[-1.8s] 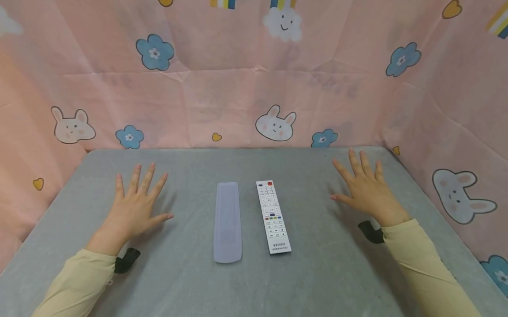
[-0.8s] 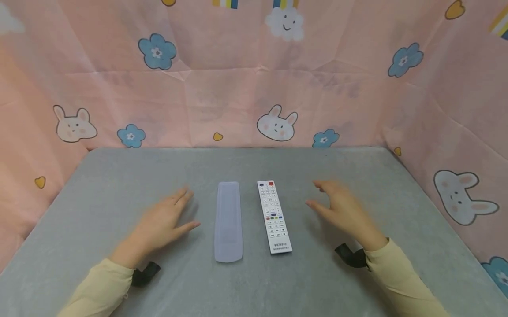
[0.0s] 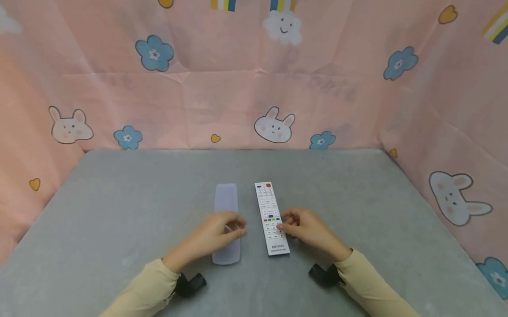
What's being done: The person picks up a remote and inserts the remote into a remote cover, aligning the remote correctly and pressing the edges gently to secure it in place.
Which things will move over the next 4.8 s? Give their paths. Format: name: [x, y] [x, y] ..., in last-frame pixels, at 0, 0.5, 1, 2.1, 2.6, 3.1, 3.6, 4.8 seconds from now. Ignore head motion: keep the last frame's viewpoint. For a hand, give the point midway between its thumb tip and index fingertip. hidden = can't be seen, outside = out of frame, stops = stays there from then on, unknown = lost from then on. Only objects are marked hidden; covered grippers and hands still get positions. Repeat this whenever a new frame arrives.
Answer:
white and purple remote control: [271, 217] [271, 217] [271, 217] [271, 205] [271, 203] [272, 206] stops
left hand: [253, 228] [271, 232] [272, 232] [272, 221] [274, 220] [278, 220] [280, 222] [282, 220]

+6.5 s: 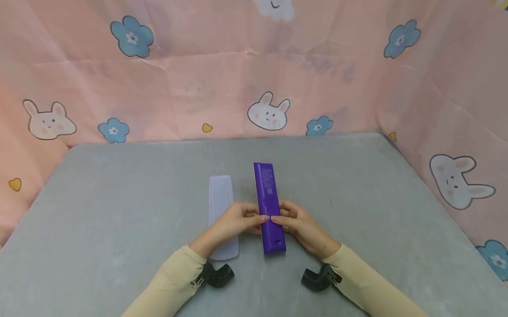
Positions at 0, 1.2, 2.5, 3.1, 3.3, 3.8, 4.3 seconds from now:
left hand: [274, 219] [267, 215] [266, 221] [263, 216] [258, 211] [216, 205] [214, 214]
right hand: [276, 213] [276, 214] [280, 217] [281, 214] [282, 214] [273, 214] [243, 217]

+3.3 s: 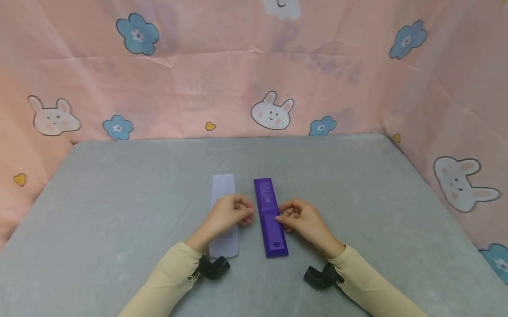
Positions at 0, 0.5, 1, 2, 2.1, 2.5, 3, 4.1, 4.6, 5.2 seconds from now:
left hand: [261, 211] [219, 204] [217, 213] [223, 215] [224, 216] [229, 215] [235, 209] [230, 210] [228, 210] [224, 204]
right hand: [285, 214] [276, 214] [246, 217] [244, 216] [244, 216] [243, 211] [236, 215] [245, 208] [257, 207] [285, 210]

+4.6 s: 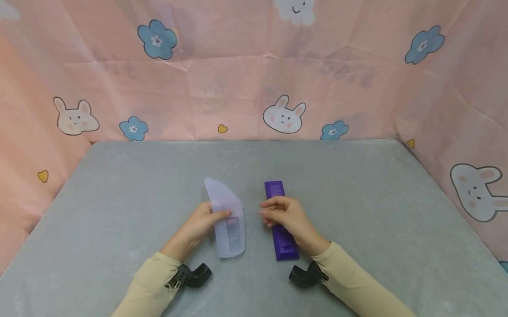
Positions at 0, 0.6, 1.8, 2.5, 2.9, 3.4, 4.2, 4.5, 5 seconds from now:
white and purple remote control: [281, 219] [281, 219] [280, 220] [283, 222] [284, 222] [283, 216] [282, 212] [278, 221] [276, 228]
translucent silicone remote cover: [228, 216] [226, 214] [227, 213] [229, 200] [233, 188] [233, 190] [232, 189] [231, 188] [227, 185]
left hand: [239, 212] [235, 205] [235, 205] [240, 193] [241, 183] stops
right hand: [269, 209] [296, 213] [292, 222] [294, 219] [291, 219] [293, 217] [292, 212] [289, 220] [285, 226]

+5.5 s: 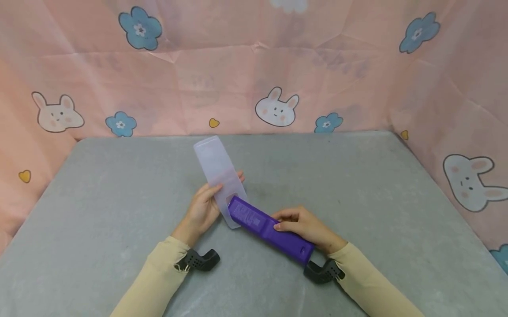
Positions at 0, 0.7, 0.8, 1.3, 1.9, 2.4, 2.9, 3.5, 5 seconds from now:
left hand: [235, 177] [236, 175] [237, 175] [245, 185] [241, 182] [243, 180] stops

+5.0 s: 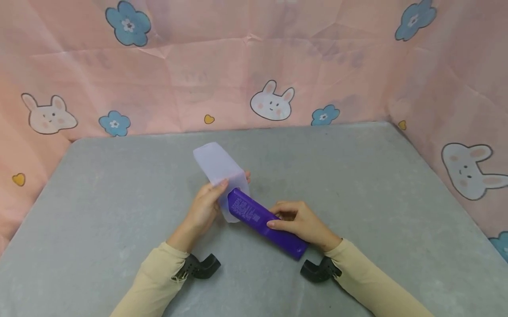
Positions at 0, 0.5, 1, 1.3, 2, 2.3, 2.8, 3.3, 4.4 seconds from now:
white and purple remote control: [267, 224] [269, 222] [268, 230] [268, 235] [258, 235] [261, 240] [257, 226] [256, 225] [252, 225]
translucent silicone remote cover: [226, 178] [231, 180] [230, 193] [225, 198] [215, 185] [223, 185] [214, 181] [216, 181] [218, 176]
left hand: [242, 177] [245, 175] [239, 181] [234, 181] [227, 172] [237, 175] [226, 168] [226, 167] [239, 170]
right hand: [273, 219] [275, 218] [272, 224] [271, 228] [263, 230] [264, 233] [264, 222] [264, 221] [261, 226]

